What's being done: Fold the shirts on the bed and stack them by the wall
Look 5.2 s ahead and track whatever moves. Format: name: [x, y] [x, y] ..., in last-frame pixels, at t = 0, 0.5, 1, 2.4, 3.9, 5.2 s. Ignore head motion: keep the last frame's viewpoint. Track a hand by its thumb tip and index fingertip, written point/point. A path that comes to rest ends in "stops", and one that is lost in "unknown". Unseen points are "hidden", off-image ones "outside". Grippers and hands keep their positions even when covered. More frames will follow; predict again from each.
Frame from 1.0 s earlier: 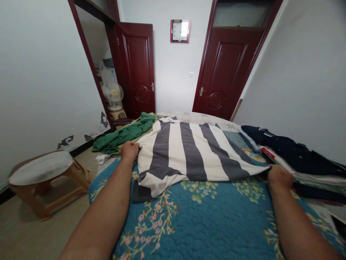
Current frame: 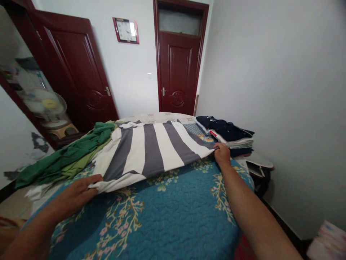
gray and white striped shirt: [154, 149] [154, 154] [153, 157] [153, 155] [153, 155] [154, 160]
right hand: [218, 150]/[213, 148] [222, 156]/[221, 157] [204, 150]/[200, 147] [190, 135]/[192, 135] [197, 134]/[199, 134] [161, 154]/[162, 149]

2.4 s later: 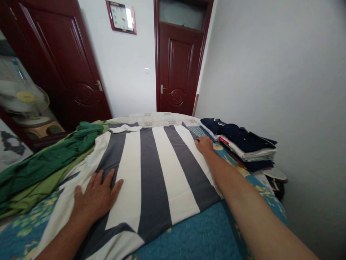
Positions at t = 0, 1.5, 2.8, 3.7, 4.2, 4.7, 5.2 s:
gray and white striped shirt: [152, 168] [152, 168] [153, 176] stops
left hand: [120, 180]/[112, 170] [119, 181]/[112, 171] [75, 187]/[72, 183] [70, 181]/[72, 179] [63, 188]/[67, 182] [98, 161]/[97, 160] [99, 151]/[96, 151]
right hand: [196, 141]/[198, 140] [204, 139]/[205, 139] [163, 166]/[163, 158] unknown

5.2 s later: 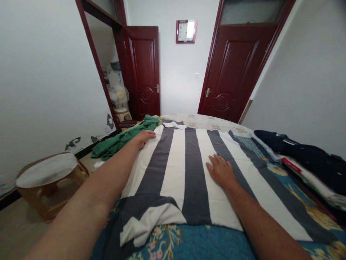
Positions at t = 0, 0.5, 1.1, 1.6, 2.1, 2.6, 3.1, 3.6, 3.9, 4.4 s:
left hand: [158, 136]/[156, 136] [152, 139]/[153, 134] [154, 145]/[155, 140] [160, 174]/[162, 162] [149, 178]/[149, 166] [140, 172]/[141, 171] [142, 174]/[140, 172] [150, 189]/[153, 176] [146, 197]/[152, 183] [130, 236]/[140, 221]
right hand: [208, 164]/[210, 157] [208, 164]/[209, 157] [208, 163]/[210, 157] [218, 165]/[223, 158] [286, 193]/[290, 188] [302, 197]/[298, 194] [308, 202]/[305, 202] [272, 193]/[270, 183] [256, 198]/[256, 186] [316, 238]/[295, 213]

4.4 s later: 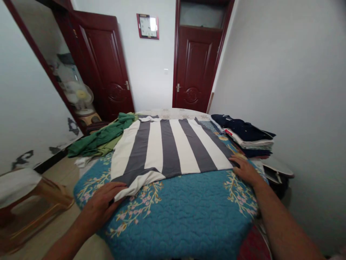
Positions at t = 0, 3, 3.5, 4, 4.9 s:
right hand: [235, 167]/[228, 159] [231, 144]/[228, 144] [243, 161]/[240, 160] [225, 144]/[227, 145] [222, 143]/[222, 140]

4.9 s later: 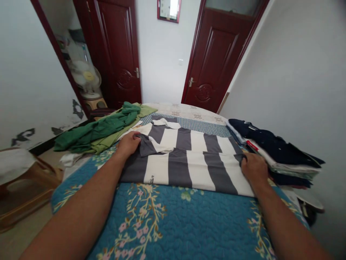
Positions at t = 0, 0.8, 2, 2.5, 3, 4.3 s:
left hand: [141, 139]/[140, 134] [147, 138]/[146, 127] [136, 143]/[139, 140] [147, 147]/[151, 145] [146, 142]/[142, 125] [138, 156]/[149, 147]
right hand: [245, 159]/[244, 154] [165, 136]/[164, 136] [169, 133]/[170, 134] [164, 133]/[167, 132] [159, 132]/[163, 129] [171, 165]/[168, 163]

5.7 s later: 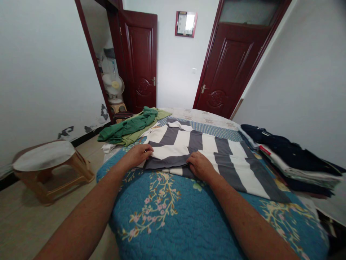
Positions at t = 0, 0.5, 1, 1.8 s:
left hand: [153, 153]/[153, 156] [162, 144]/[161, 139] [157, 148]/[156, 133] [141, 146]/[144, 140]
right hand: [191, 165]/[187, 164] [191, 165]/[186, 164] [189, 165]/[184, 164] [182, 158]/[182, 150]

